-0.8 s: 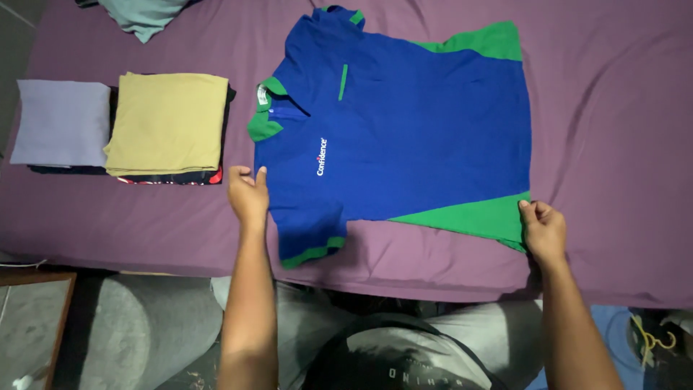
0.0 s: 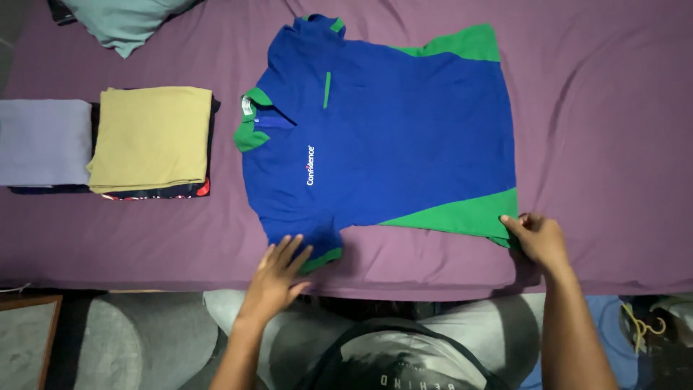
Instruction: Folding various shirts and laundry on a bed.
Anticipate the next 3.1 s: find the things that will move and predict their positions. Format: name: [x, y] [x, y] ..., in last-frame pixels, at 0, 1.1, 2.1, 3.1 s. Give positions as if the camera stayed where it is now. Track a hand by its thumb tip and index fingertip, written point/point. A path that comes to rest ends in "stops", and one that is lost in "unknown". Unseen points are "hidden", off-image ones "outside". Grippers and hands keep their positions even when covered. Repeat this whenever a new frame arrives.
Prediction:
left hand: [309, 285]/[310, 247] [265, 232]/[275, 222] [243, 224]/[249, 215] [232, 182]/[232, 171]
right hand: [506, 216]/[519, 229] [510, 223]/[514, 230] [529, 221]/[530, 230] [515, 166]/[521, 166]

